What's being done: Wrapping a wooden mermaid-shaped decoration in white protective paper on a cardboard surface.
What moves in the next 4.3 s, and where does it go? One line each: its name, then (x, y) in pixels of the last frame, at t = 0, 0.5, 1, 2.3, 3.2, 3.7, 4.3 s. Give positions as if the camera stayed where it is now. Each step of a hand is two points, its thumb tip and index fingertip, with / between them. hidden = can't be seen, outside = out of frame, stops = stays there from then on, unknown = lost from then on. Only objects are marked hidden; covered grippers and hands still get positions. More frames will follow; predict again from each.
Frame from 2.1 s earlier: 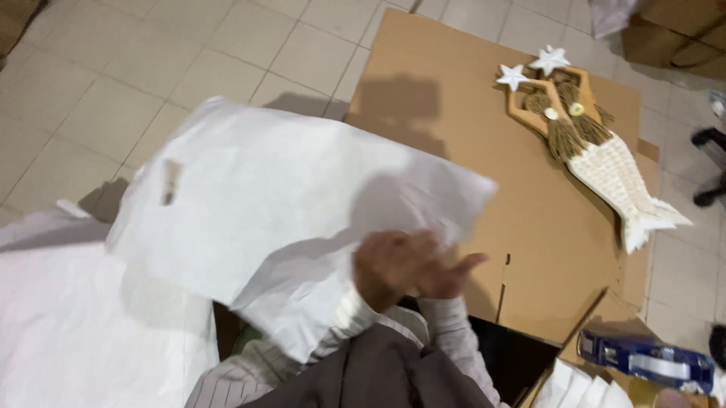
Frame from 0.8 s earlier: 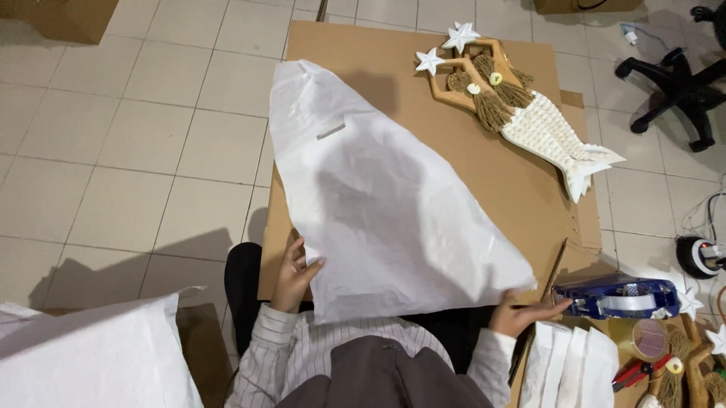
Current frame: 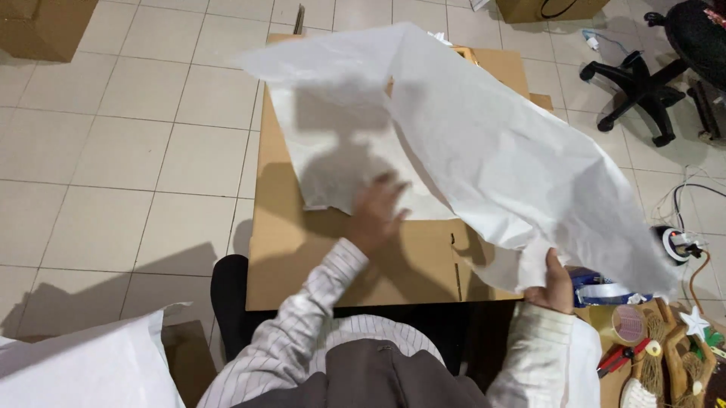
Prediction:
white paper sheet with a torn hole: (454, 153) (471, 170) (389, 195) (218, 178) (127, 261) stops
rectangular white paper sheet: (91, 368) (91, 368) (91, 368) (91, 368) outside outside outside
left hand: (408, 210)/(405, 180) (329, 228)/(330, 205) (273, 253)/(274, 230) (112, 287)/(125, 289) (182, 316)/(156, 308) (141, 340)/(122, 337) (98, 381)/(89, 378)
right hand: (545, 248)/(543, 249) (589, 236)/(600, 242) (543, 209)/(552, 201) (393, 252)/(393, 232) (382, 264)/(379, 249) stops

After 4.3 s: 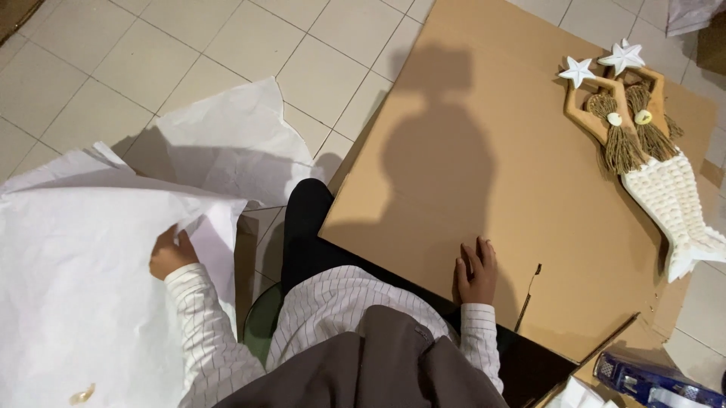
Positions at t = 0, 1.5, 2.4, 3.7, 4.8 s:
rectangular white paper sheet: (108, 295) (525, 232) (499, 223) (483, 202) (483, 205)
wooden mermaid decoration holding a star: (641, 176) (641, 176) (641, 176) (641, 176) (713, 162)
left hand: (181, 231)/(177, 225) (402, 211)/(389, 174) (377, 194)/(363, 163) (472, 218)/(462, 183) (471, 216)/(465, 179)
right hand: (459, 258)/(464, 245) (596, 356)/(611, 360) (550, 337)/(599, 367) (587, 274)/(594, 265) outside

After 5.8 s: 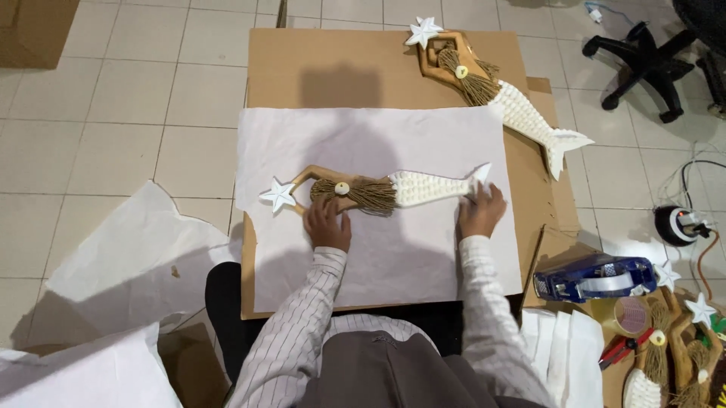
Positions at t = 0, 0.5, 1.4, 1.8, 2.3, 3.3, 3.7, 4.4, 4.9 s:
left hand: (345, 213)/(337, 200) (333, 219)/(317, 199) (329, 221)/(317, 203) (325, 220)/(319, 201) (324, 217)/(315, 209) stops
right hand: (461, 201)/(475, 185) (481, 214)/(490, 199) (480, 215)/(490, 200) stops

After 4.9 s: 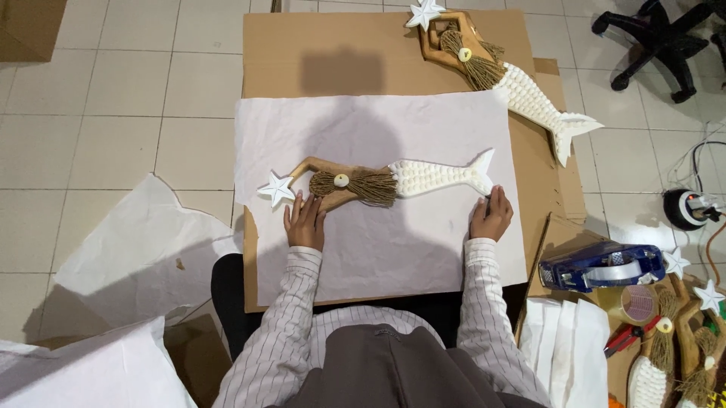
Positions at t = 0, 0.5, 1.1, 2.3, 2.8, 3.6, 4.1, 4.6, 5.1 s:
rectangular white paper sheet: (378, 195) (377, 194) (382, 196) (397, 190) (403, 185) (395, 191) (399, 189) stops
left hand: (326, 210)/(320, 198) (254, 196)/(230, 199) (270, 196)/(271, 185) (292, 203)/(281, 184) (290, 197)/(280, 180) (274, 219)/(252, 214) (279, 238)/(273, 226) (284, 246)/(279, 233) (283, 245)/(281, 233)
right hand: (482, 199)/(496, 185) (483, 199)/(495, 186) (484, 201)/(496, 187) (276, 99)/(278, 127) (292, 97)/(295, 83) (279, 153)/(288, 125) (271, 140)/(270, 116) (268, 126)/(263, 102) (271, 108)/(283, 80)

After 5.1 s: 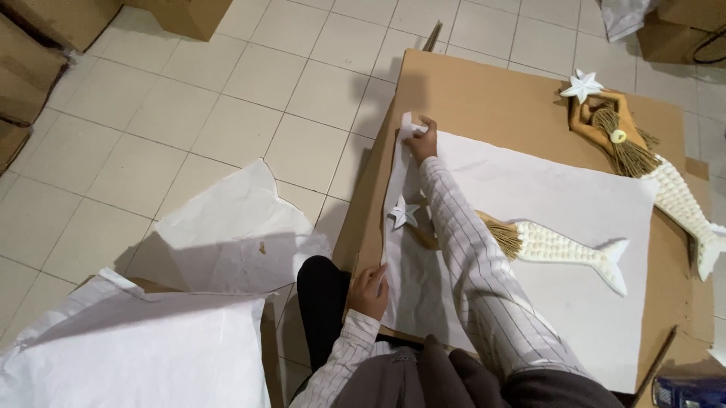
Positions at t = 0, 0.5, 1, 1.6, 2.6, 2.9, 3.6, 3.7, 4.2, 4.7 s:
left hand: (384, 276)/(387, 265) (382, 280)/(389, 268) (382, 282)/(389, 270) (384, 281)/(389, 269) (372, 330)/(375, 325) (388, 331)/(384, 327) (407, 273)/(390, 244) (399, 273)/(384, 245) (403, 284)/(389, 259) (411, 263)/(394, 234)
right hand: (401, 141)/(420, 119) (409, 134)/(415, 117) (404, 134)/(412, 116) (383, 159)/(391, 141) (379, 167)/(393, 141) stops

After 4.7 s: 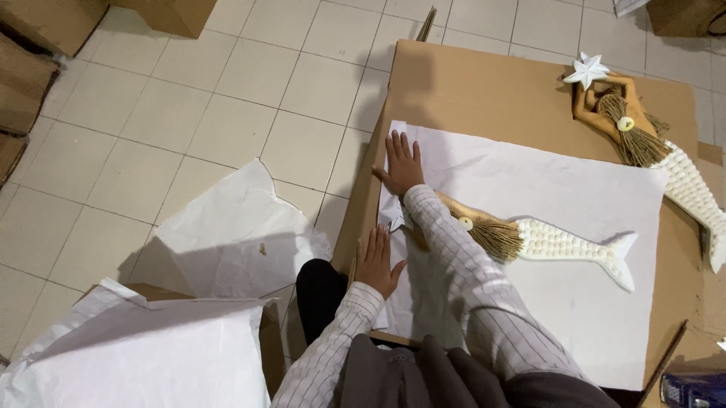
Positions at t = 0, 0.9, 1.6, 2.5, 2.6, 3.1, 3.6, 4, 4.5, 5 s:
rectangular white paper sheet: (515, 246) (519, 248) (514, 249) (518, 256) (518, 256) (501, 255) (502, 252) (507, 254) (517, 256) (509, 245)
left hand: (406, 261)/(388, 232) (407, 259)/(390, 231) (403, 296)/(387, 264) (355, 328)/(357, 308) (348, 293)/(347, 275) (400, 225)/(392, 200) (402, 229)/(393, 202) (404, 229)/(395, 202) (407, 228)/(396, 202) (491, 250)/(492, 229)
right hand: (371, 165)/(386, 137) (380, 143)/(391, 122) (374, 173)/(387, 150) (483, 212)/(488, 194) (537, 252)/(543, 237) (612, 341)/(645, 342) (613, 334)/(643, 338) (620, 332)/(654, 334) (643, 335)/(639, 326) (630, 337)/(628, 326)

